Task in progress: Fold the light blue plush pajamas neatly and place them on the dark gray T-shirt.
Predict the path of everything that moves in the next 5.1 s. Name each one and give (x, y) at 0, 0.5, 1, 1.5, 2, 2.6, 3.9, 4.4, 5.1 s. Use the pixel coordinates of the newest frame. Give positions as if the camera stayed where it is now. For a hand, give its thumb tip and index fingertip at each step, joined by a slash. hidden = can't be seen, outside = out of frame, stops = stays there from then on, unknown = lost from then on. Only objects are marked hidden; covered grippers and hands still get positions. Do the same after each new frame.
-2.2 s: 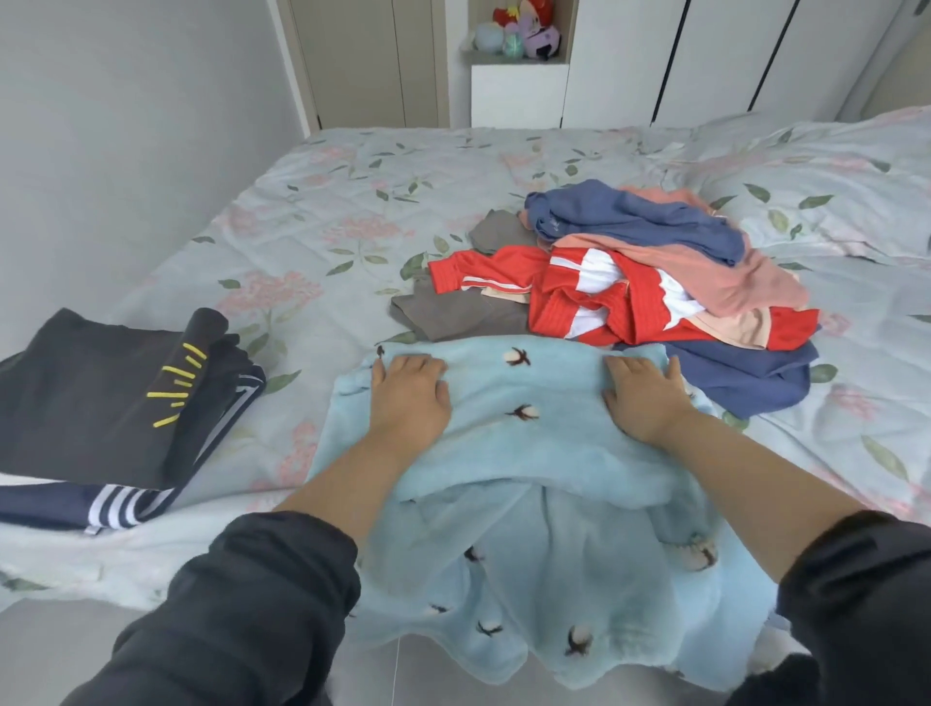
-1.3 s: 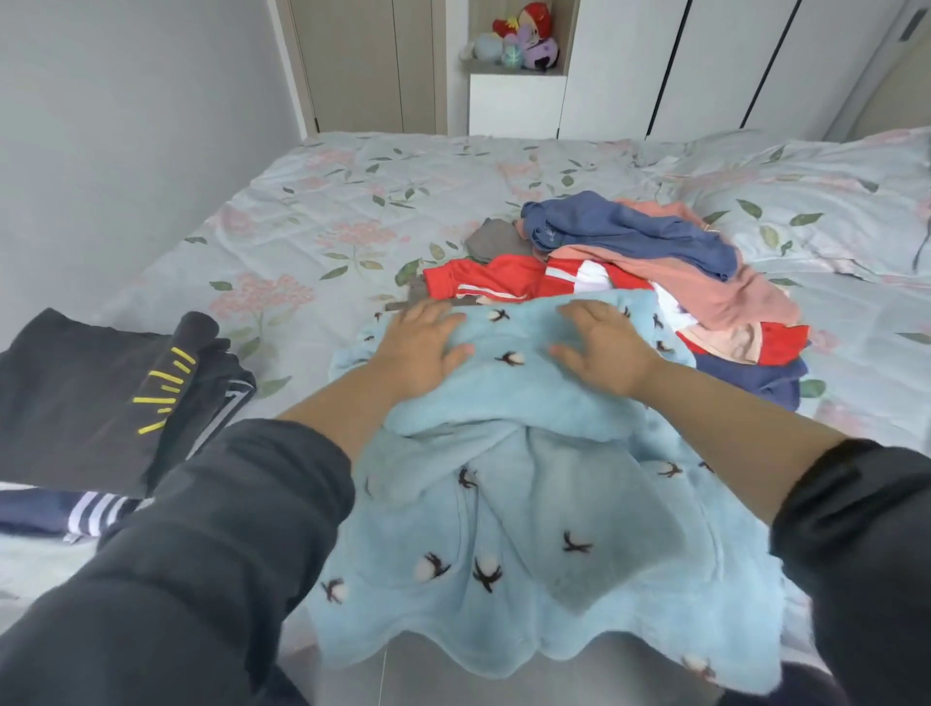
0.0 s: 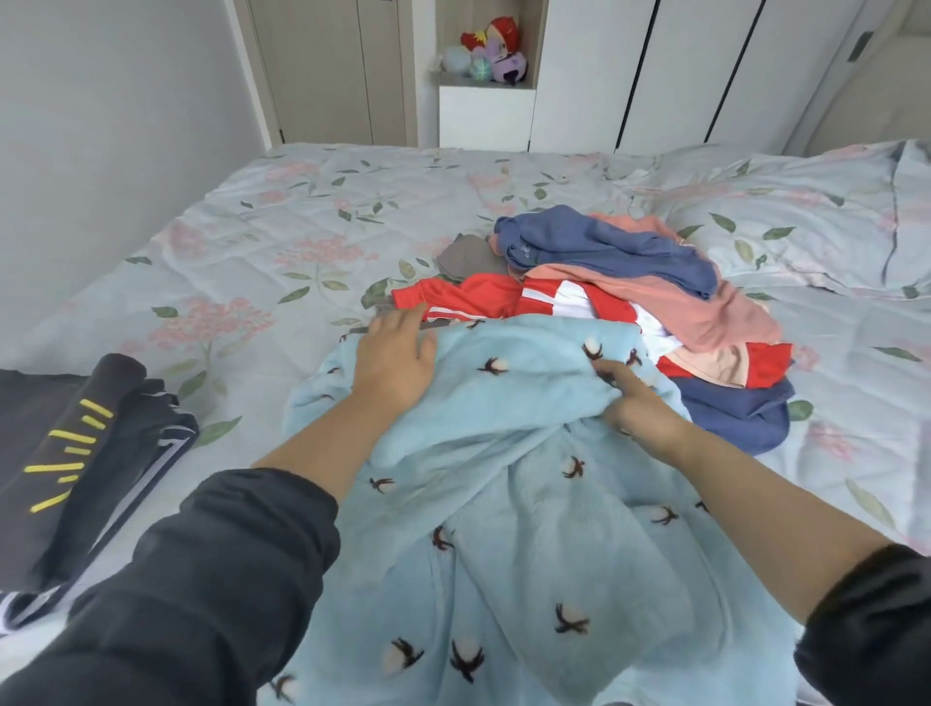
light blue plush pajamas: (524, 502) (523, 487) (516, 475) (507, 419) (493, 501) (494, 494) (495, 486) (498, 436) (498, 517)
left hand: (427, 333)/(423, 309) (471, 385)/(469, 341) (399, 390)/(409, 352) (350, 323)/(363, 280) (319, 620)/(374, 545) (458, 423)/(446, 375) (374, 461)/(390, 423) (343, 400)/(343, 367) (254, 521)/(268, 500)
right hand: (592, 404)/(582, 372) (639, 321)/(650, 330) (580, 374)/(575, 336) (639, 302)/(624, 274) (683, 567)/(663, 540) (519, 420)/(520, 377) (608, 447)/(565, 414) (620, 369)/(623, 348) (690, 546)/(669, 540)

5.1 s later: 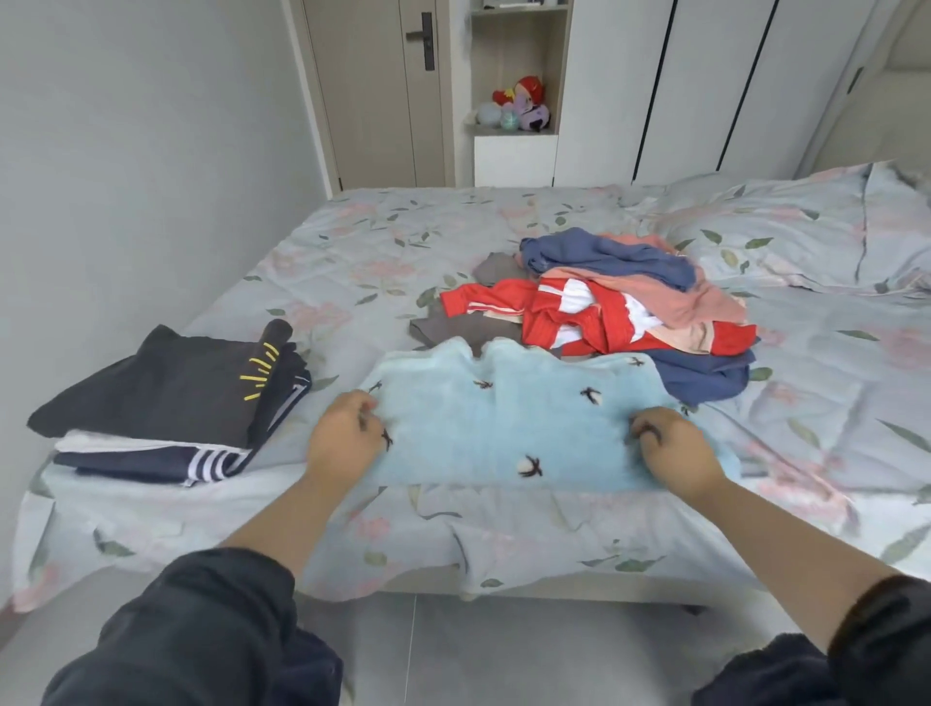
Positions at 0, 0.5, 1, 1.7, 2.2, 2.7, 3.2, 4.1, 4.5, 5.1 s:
left hand: (364, 415)/(370, 407) (376, 380)/(357, 370) (372, 366)/(373, 346) (457, 349)/(467, 333) (501, 382)/(490, 357) (493, 393)/(477, 365) (492, 391)/(476, 363) (423, 401)/(422, 375) (400, 410)/(390, 385) (307, 440)/(308, 450)
right hand: (649, 442)/(635, 439) (635, 386)/(652, 401) (652, 375)/(658, 359) (540, 389)/(539, 360) (553, 335)/(560, 344) (527, 389)/(525, 369) (587, 360)/(602, 335) (531, 402)/(541, 376) (481, 408)/(489, 376) (488, 409)/(497, 378)

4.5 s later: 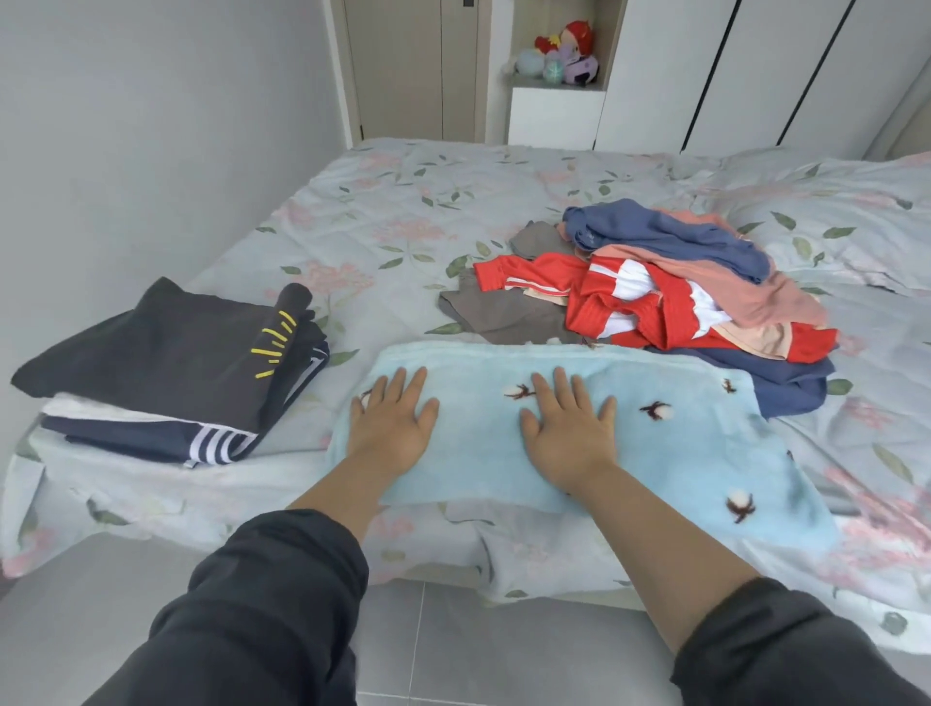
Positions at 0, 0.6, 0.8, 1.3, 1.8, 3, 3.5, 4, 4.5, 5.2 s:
light blue plush pajamas: (560, 432) (559, 434) (567, 435) (566, 427) (573, 427) (616, 421) (606, 412) (611, 403) (635, 428) (604, 419)
left hand: (431, 398)/(420, 367) (325, 425)/(326, 436) (343, 425)/(346, 484) (395, 433)/(410, 464) (426, 398)/(422, 384) (703, 493)/(696, 419) (698, 472)/(676, 437) (561, 327)/(513, 309) (696, 457)/(687, 381) (602, 349)/(604, 319)
right hand: (526, 405)/(536, 368) (532, 406)/(543, 371) (537, 407)/(545, 371) (589, 346)/(581, 339) (561, 363)/(528, 377) (791, 412)/(750, 438) (707, 390)/(707, 398) (688, 421)/(680, 409) (723, 399)/(720, 401) (675, 344)/(663, 353)

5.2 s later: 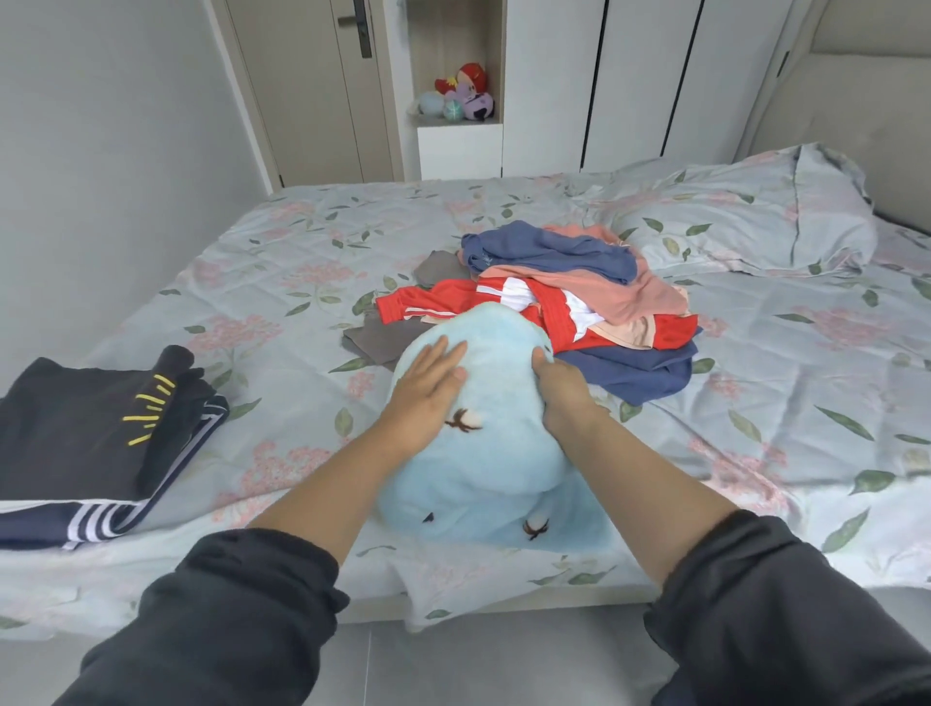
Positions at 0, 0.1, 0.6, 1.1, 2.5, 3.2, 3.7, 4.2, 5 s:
light blue plush pajamas: (492, 429) (488, 432) (506, 447) (511, 446) (509, 447) (514, 445) (511, 450) (471, 426) (280, 284)
left hand: (460, 367)/(464, 339) (466, 380)/(463, 346) (533, 450)/(526, 391) (545, 443)/(538, 396) (517, 447)/(512, 394) (488, 443)/(487, 392) (480, 439)/(481, 390) (388, 420)/(397, 443) (188, 310)/(245, 316)
right hand: (534, 352)/(533, 361) (531, 365)/(527, 377) (592, 421)/(593, 409) (585, 386)/(595, 409) (598, 424)/(599, 450) (575, 407)/(591, 438) (561, 442)/(560, 443) (511, 378)/(518, 373) (348, 255)/(352, 229)

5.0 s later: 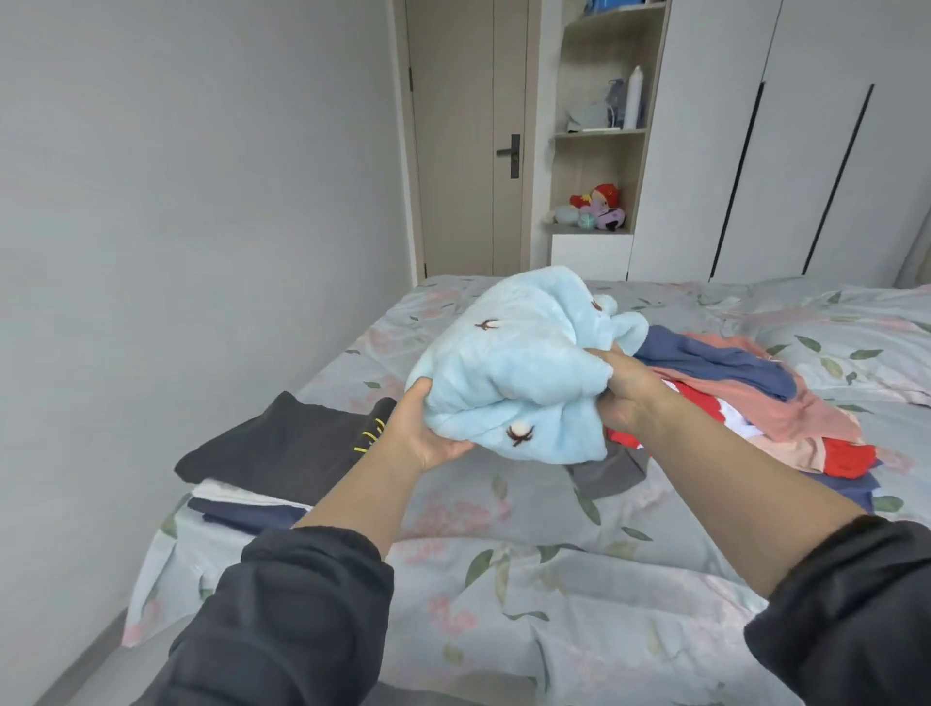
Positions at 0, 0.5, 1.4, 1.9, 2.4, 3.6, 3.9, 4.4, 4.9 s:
light blue plush pajamas: (521, 367) (411, 311) (369, 378) (368, 380) (377, 380) (376, 378) (372, 371) (381, 371) (400, 393)
left hand: (437, 375)/(467, 385) (338, 377)/(329, 377) (333, 433)/(322, 415) (334, 433)/(323, 415) (335, 433)/(323, 415) (335, 433)/(324, 416) (333, 430)/(322, 414) (331, 374)/(320, 355) (379, 381)/(369, 358)
right hand: (566, 351)/(566, 330) (453, 316)/(455, 294) (407, 397)/(398, 389) (388, 360)/(376, 315) (364, 402)/(363, 376) (404, 420)/(385, 395) (388, 391)/(387, 381) (399, 401)/(392, 384) (410, 355)/(406, 339)

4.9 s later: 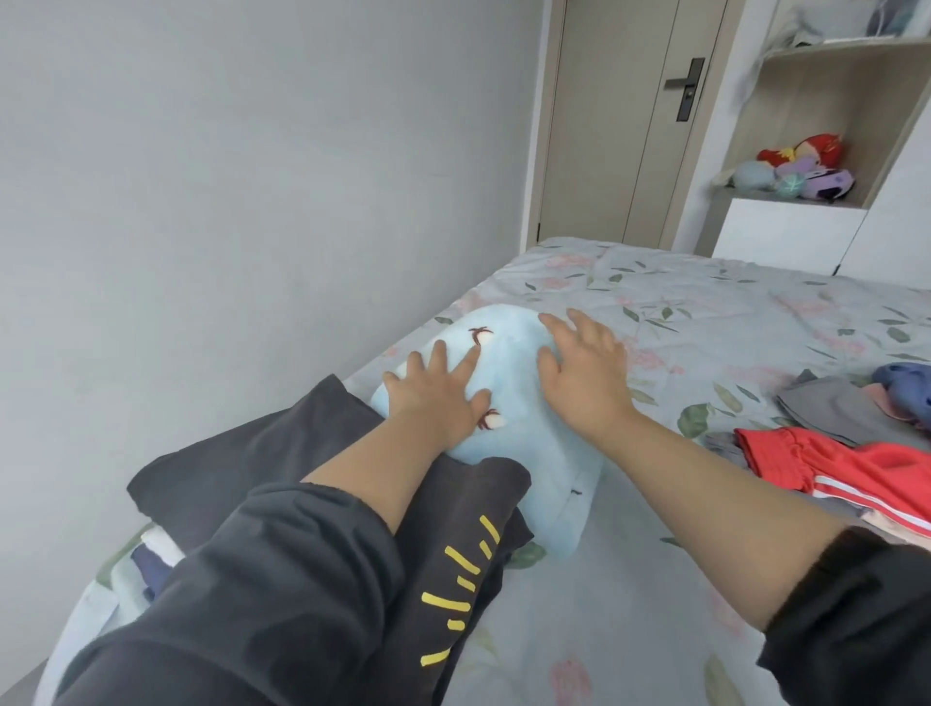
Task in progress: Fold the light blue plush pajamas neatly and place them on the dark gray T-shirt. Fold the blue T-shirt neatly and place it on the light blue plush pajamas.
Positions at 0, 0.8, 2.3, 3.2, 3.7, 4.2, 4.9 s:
light blue plush pajamas: (509, 408) (487, 407) (471, 382) stops
blue T-shirt: (906, 390) (906, 390) (906, 390) (906, 390) (906, 390) outside outside
left hand: (482, 386)/(470, 341) (508, 409)/(501, 355) (821, 501)/(830, 393) outside outside outside outside
right hand: (545, 352)/(542, 320) (526, 388)/(546, 358) (891, 526)/(922, 437) outside outside outside outside

